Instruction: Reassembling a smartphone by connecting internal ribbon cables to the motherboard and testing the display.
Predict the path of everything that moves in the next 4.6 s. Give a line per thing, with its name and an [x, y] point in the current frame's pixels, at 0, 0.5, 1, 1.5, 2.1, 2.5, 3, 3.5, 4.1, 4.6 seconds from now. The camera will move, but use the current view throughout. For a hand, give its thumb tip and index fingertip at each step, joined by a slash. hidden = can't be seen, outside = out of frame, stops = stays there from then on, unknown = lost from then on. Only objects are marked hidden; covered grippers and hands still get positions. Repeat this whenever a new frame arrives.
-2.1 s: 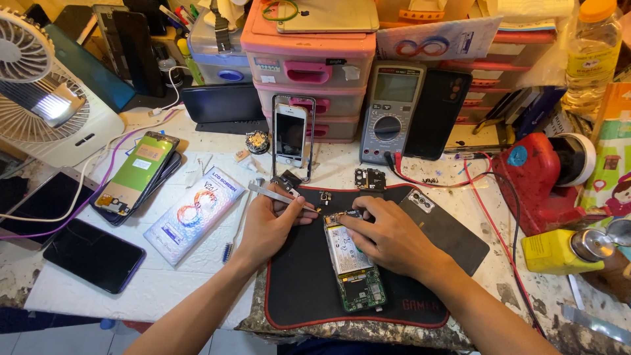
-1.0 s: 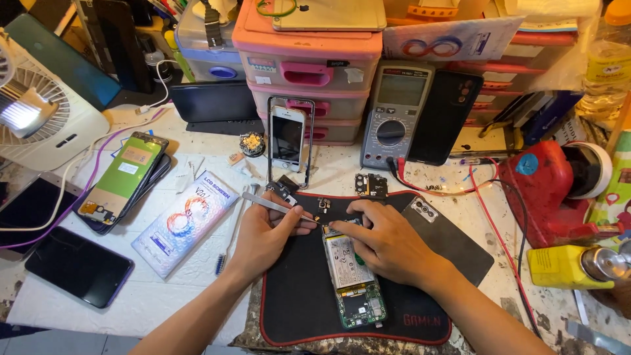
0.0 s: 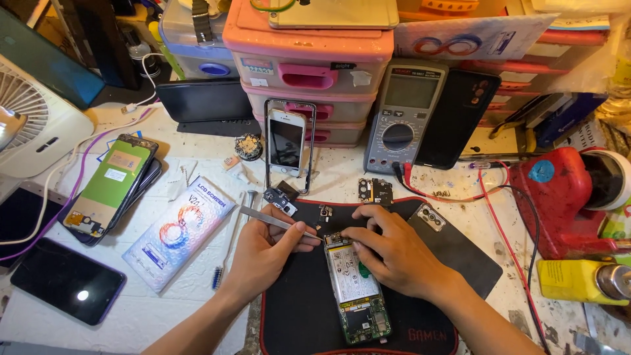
metal tweezers: [280, 224] [280, 222] [281, 223] [281, 223] [278, 222] [278, 223] [275, 224] [262, 216] [180, 202] [179, 199]
left hand: [303, 224]/[298, 229] [303, 223]/[298, 228] [303, 222]/[298, 227] [303, 224]/[297, 228] [301, 222]/[294, 228] [301, 222]/[294, 227] [298, 221]/[293, 229] [274, 211]/[271, 212] [187, 222]/[178, 220] [185, 220]/[174, 216]
right hand: [356, 245]/[345, 233] [361, 251]/[346, 238] [360, 251]/[344, 237] [351, 246]/[343, 236] [361, 254]/[348, 234] [358, 256]/[343, 242] [359, 256]/[342, 239] [372, 245]/[352, 229] [369, 264]/[348, 247] [369, 264]/[348, 249]

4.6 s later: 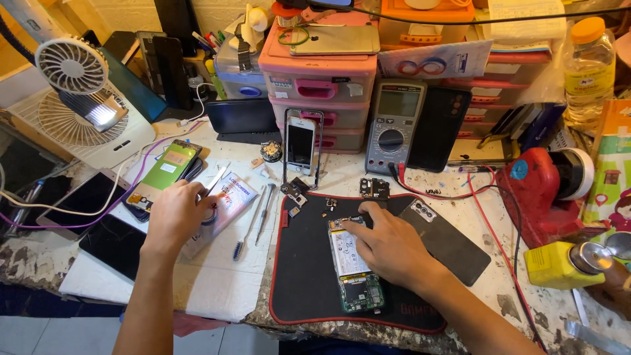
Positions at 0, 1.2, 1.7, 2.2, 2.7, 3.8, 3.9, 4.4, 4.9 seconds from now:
opened smartphone with new LCD screen: [355, 265] [354, 257] [346, 256] [343, 256] [348, 195] [348, 196] [348, 196] [347, 198] [346, 207]
metal tweezers: [214, 182] [212, 198] [203, 203] stops
left hand: [216, 200]/[208, 197] [211, 209]/[197, 208] [323, 232]/[327, 199] [331, 240]/[356, 202] [335, 203]/[332, 194] [341, 209]/[337, 193] [340, 209]/[337, 193] [340, 208]/[338, 193] [348, 209]/[350, 195]
right hand: [362, 236]/[345, 225] [342, 274]/[333, 210] [343, 279]/[325, 210] [342, 279]/[312, 227] [375, 201]/[358, 191] [358, 207]/[354, 194] stops

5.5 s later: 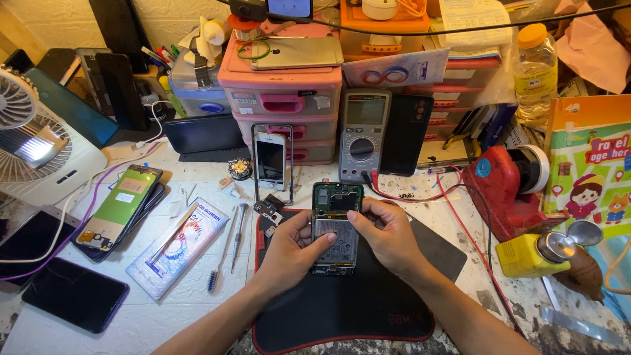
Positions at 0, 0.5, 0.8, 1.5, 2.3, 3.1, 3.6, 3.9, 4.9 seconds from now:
opened smartphone with new LCD screen: [336, 229] [335, 227] [337, 230] [337, 230] [318, 215] [325, 249] [324, 247] [323, 246] [322, 219]
left hand: [340, 235]/[340, 214] [339, 234]/[340, 215] [341, 235]/[341, 216] [335, 238]/[339, 217] [320, 218]/[319, 202] [318, 252]/[342, 232] [321, 248]/[332, 234] [321, 249]/[331, 239] [326, 232]/[327, 226]
right hand: [348, 215]/[340, 213] [350, 215]/[342, 217] [349, 213]/[341, 215] [354, 213]/[349, 224] [335, 233]/[331, 217] [335, 270]/[329, 274] [327, 271]/[324, 260] [323, 274]/[312, 269] [334, 226]/[318, 228]

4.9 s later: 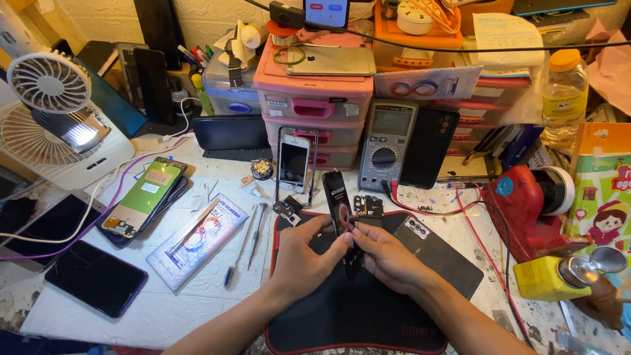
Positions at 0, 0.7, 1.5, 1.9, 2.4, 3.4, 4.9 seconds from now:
left hand: [349, 235]/[349, 230] [337, 221]/[342, 212] [344, 229]/[347, 215] stops
right hand: [353, 231]/[336, 231] [340, 248]/[342, 252] [354, 234]/[349, 230] stops

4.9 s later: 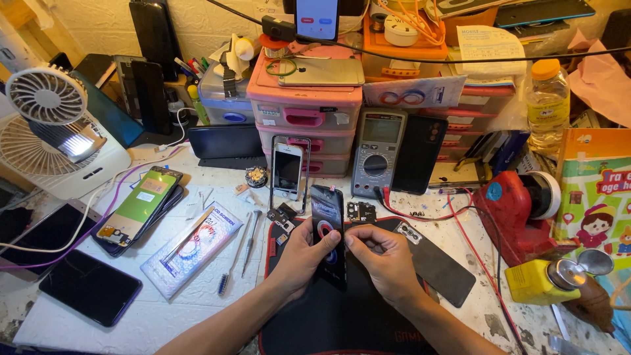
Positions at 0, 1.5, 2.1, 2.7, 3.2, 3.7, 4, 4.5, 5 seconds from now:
opened smartphone with new LCD screen: [329, 237] [324, 231] [339, 200] [333, 204] [336, 207] stops
left hand: [339, 235]/[340, 221] [334, 226]/[335, 217] [351, 195]/[341, 199] [307, 193]/[325, 185] [313, 198]/[330, 194] [312, 198]/[327, 209] [312, 198]/[326, 210] [312, 198]/[325, 213] [312, 199]/[329, 205]
right hand: [348, 240]/[342, 238] [345, 231]/[338, 229] [362, 203]/[354, 203] [355, 218]/[347, 205] [358, 218]/[350, 206] [358, 219]/[350, 208] stops

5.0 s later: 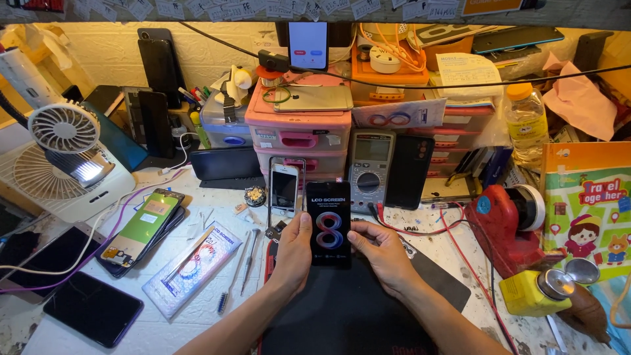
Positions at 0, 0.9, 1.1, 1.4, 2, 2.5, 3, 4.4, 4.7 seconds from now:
opened smartphone with new LCD screen: [328, 225] [330, 225] [331, 226] [331, 226] [332, 225] [332, 227] [332, 228] [331, 227] [317, 214]
left hand: [306, 215]/[322, 221] [307, 216]/[320, 229] [307, 215]/[321, 229] [308, 215]/[319, 230] [308, 215]/[319, 232] [308, 216]/[319, 231] [309, 217]/[320, 232] [309, 217]/[320, 232] [293, 208]/[307, 222]
right hand: [350, 236]/[343, 226] [351, 236]/[344, 226] [351, 235]/[344, 225] [351, 234]/[343, 225] [352, 234]/[344, 226] [352, 235]/[344, 228] [353, 234]/[345, 230] [353, 231]/[344, 229] [339, 244]/[336, 243]

